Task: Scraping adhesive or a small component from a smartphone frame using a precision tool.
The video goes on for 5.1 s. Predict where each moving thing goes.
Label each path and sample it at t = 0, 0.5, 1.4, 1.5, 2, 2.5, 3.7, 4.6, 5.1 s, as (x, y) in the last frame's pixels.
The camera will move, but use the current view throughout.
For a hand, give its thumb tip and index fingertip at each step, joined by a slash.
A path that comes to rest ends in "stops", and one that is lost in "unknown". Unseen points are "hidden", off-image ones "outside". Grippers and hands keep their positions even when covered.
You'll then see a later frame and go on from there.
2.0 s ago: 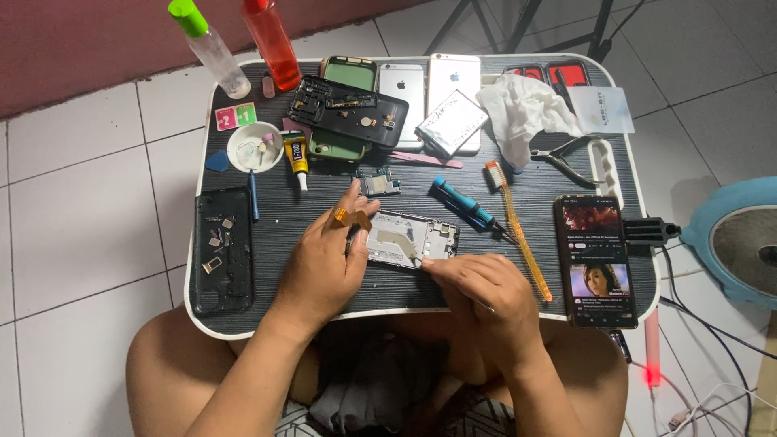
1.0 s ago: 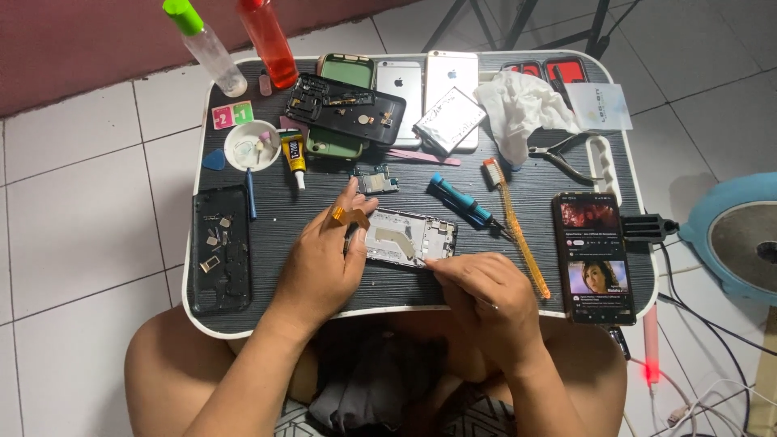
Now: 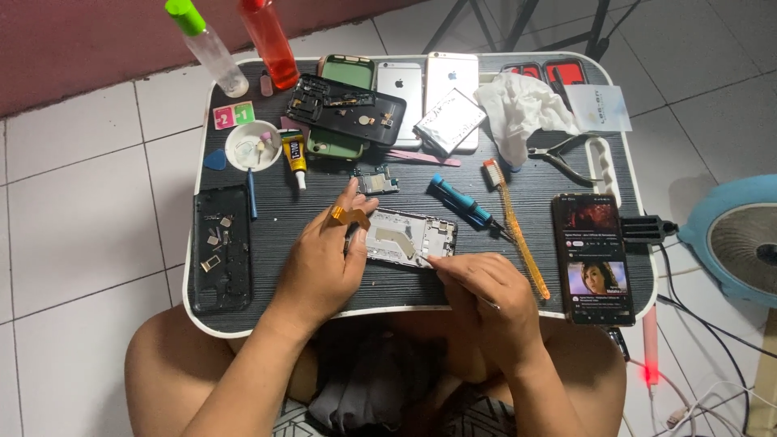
opened smartphone frame with flex cable: (403, 239) (401, 239) (401, 237) (402, 237) (400, 237) (401, 239) (372, 276) (389, 250) (388, 253)
thin metal precision tool: (458, 280) (455, 280) (460, 277) (459, 278) (458, 279) (478, 276) (422, 435) (437, 287) (453, 289)
left hand: (360, 235)/(363, 190) (379, 244)/(358, 180) (391, 260)/(355, 179) (392, 261)/(355, 179) (392, 260)/(356, 179) (392, 261)/(355, 179) outside/(391, 432) (396, 273)/(350, 188) (398, 276)/(348, 191)
right hand: (446, 273)/(433, 262) (444, 272)/(432, 260) (445, 271)/(433, 260) (444, 271)/(433, 261) (441, 270)/(430, 262) (463, 271)/(440, 262) (447, 425)/(435, 426) (444, 299)/(436, 287) (456, 301)/(444, 281)

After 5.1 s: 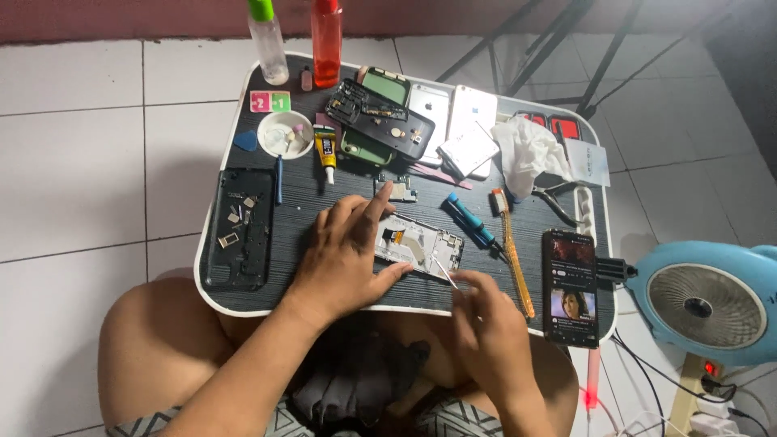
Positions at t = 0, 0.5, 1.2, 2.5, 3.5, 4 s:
thin metal precision tool: (456, 289) (474, 291) (459, 302) (444, 297) stops
right hand: (458, 299)/(449, 281) (475, 297)/(466, 283) (445, 299)/(449, 301) (436, 290)/(438, 301) (432, 283)/(433, 283) (433, 278)/(433, 281)

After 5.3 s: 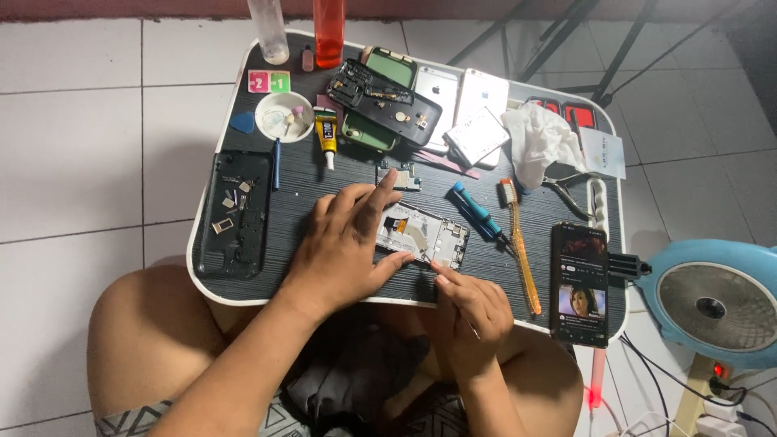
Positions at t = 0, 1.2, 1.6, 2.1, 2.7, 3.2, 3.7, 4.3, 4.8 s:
thin metal precision tool: (449, 291) (464, 285) stops
right hand: (446, 279)/(437, 281) (453, 277)/(450, 279) (452, 276)/(447, 276) (453, 272)/(450, 277) (455, 270)/(451, 277) (456, 270)/(450, 275) (454, 274)/(455, 279) (455, 271)/(449, 276) (453, 274)/(452, 286)

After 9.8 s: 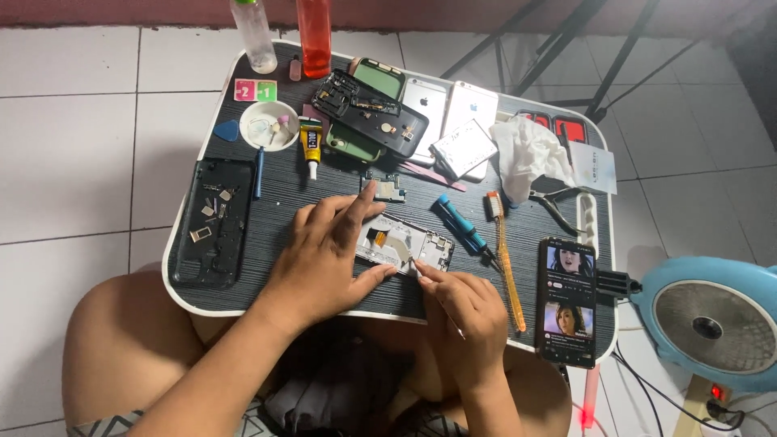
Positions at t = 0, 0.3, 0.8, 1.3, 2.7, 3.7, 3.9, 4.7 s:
thin metal precision tool: (437, 297) (439, 300) (438, 297) (437, 297) (434, 304) (451, 311) (462, 314) (458, 297)
left hand: (388, 273)/(368, 185) (388, 273)/(368, 186) (387, 274)/(366, 186) (387, 274)/(366, 185) (386, 271)/(368, 184) (397, 280)/(383, 214) (392, 275)/(382, 222) (398, 268)/(406, 257)
right hand: (426, 284)/(424, 291) (429, 284)/(427, 291) (425, 280)/(422, 289) (427, 282)/(424, 290) (421, 285)/(420, 293) (441, 307)/(435, 293) (450, 317)/(446, 294) (449, 297)/(443, 284)

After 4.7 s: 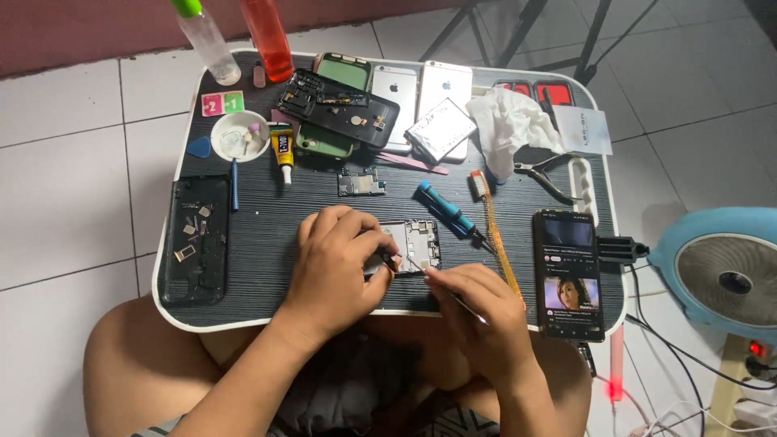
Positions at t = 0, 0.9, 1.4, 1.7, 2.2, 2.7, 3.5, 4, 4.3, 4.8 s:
right hand: (437, 289)/(428, 277) (429, 285)/(426, 283) (432, 282)/(430, 286) (434, 280)/(429, 285) (436, 281)/(433, 287) (434, 281)/(430, 286) (433, 280)/(428, 283) (433, 282)/(430, 288) (430, 281)/(427, 284) (429, 276)/(440, 285)

